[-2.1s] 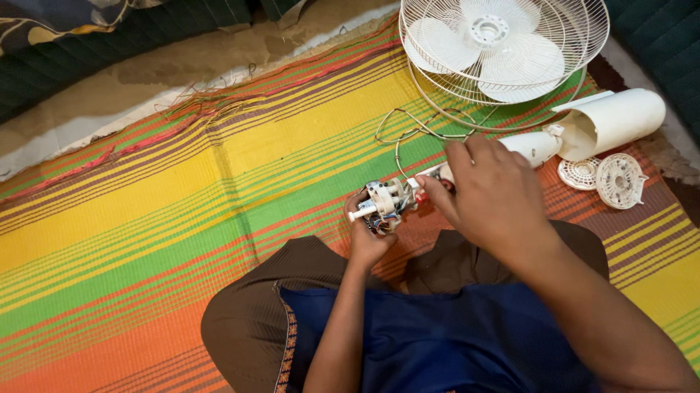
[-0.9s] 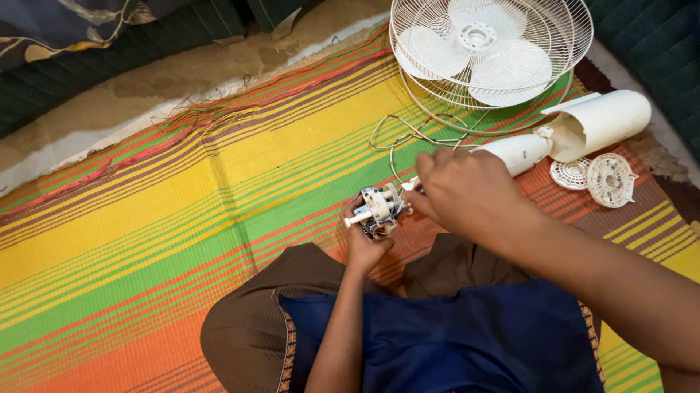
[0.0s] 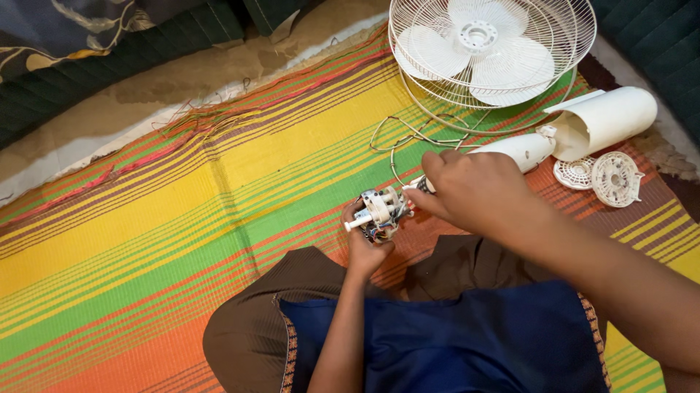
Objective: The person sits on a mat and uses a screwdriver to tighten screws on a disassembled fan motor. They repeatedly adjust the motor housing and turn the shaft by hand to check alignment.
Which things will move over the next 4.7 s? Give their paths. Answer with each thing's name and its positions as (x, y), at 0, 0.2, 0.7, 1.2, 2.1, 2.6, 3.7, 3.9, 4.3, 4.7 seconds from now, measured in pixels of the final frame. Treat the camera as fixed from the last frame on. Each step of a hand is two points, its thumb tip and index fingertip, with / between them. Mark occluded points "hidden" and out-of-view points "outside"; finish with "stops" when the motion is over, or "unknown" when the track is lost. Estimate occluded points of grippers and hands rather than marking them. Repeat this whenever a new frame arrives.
flag-patterned screwdriver: (421, 190) (418, 185) (418, 191) (428, 205) (424, 201) (425, 197) (412, 201) (415, 192) (411, 196) (412, 185)
right hand: (413, 197)/(441, 174) (406, 194)/(422, 160) (409, 192)/(425, 160) (431, 219)/(433, 175) (420, 197)/(451, 177) (421, 203)/(449, 175) (420, 218)/(405, 187) (403, 196)/(427, 179) (421, 209)/(401, 178) (396, 185)/(420, 168)

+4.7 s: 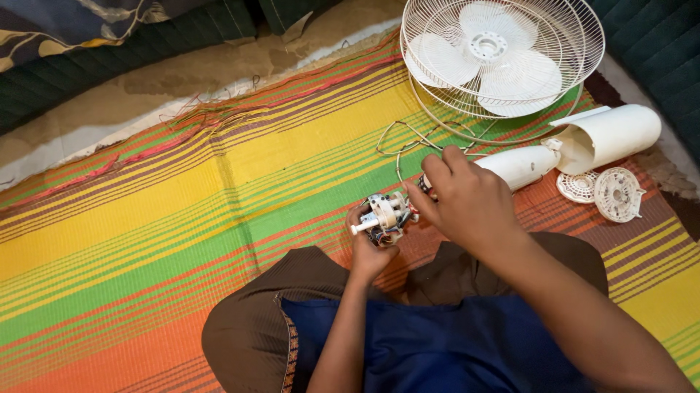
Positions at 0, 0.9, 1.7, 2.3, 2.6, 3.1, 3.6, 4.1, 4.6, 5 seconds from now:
flag-patterned screwdriver: (422, 189) (424, 195) (422, 192) (428, 203) (431, 198) (439, 192) (500, 211) (463, 244) (450, 254) (450, 254)
right hand: (407, 188)/(431, 172) (425, 203)/(419, 158) (410, 176)/(430, 157) (431, 177)/(439, 181) (429, 168)/(437, 178) (430, 179)/(450, 167) (494, 210)/(509, 183) (426, 255)/(416, 247) (487, 189)/(489, 169) (497, 205)/(488, 165)

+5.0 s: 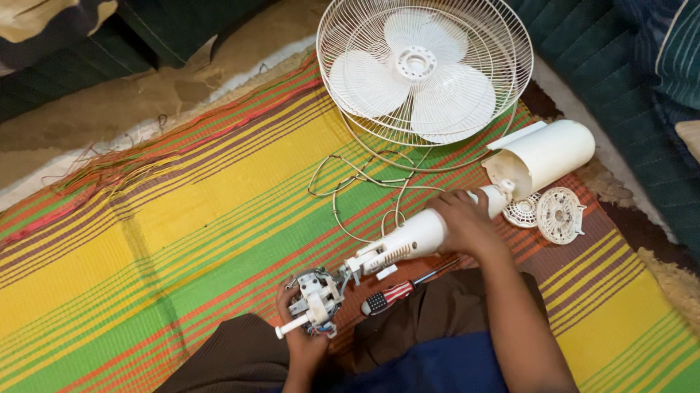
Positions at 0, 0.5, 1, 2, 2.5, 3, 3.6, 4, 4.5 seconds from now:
fan motor with attached white stem: (315, 300) (317, 299) (316, 301) (319, 302) (321, 299) (312, 303) (308, 335) (303, 329) (312, 319)
long dark screw: hidden hidden hidden hidden (451, 192) (375, 281) (339, 299) (309, 313) (313, 290)
left hand: (329, 316)/(297, 286) (333, 315)/(299, 286) (331, 317)/(299, 285) (330, 316)/(295, 290) (325, 338)/(290, 279) (282, 328)/(282, 276) (264, 327)/(287, 297) (272, 321)/(286, 295) (277, 313)/(290, 293)
right hand: (437, 256)/(426, 208) (440, 210)/(443, 202) (428, 218)/(424, 207) (422, 196)/(424, 186) (457, 200)/(456, 182) (386, 297)/(374, 278) (307, 310)/(305, 292) (290, 315)/(288, 307) (311, 285)/(310, 277)

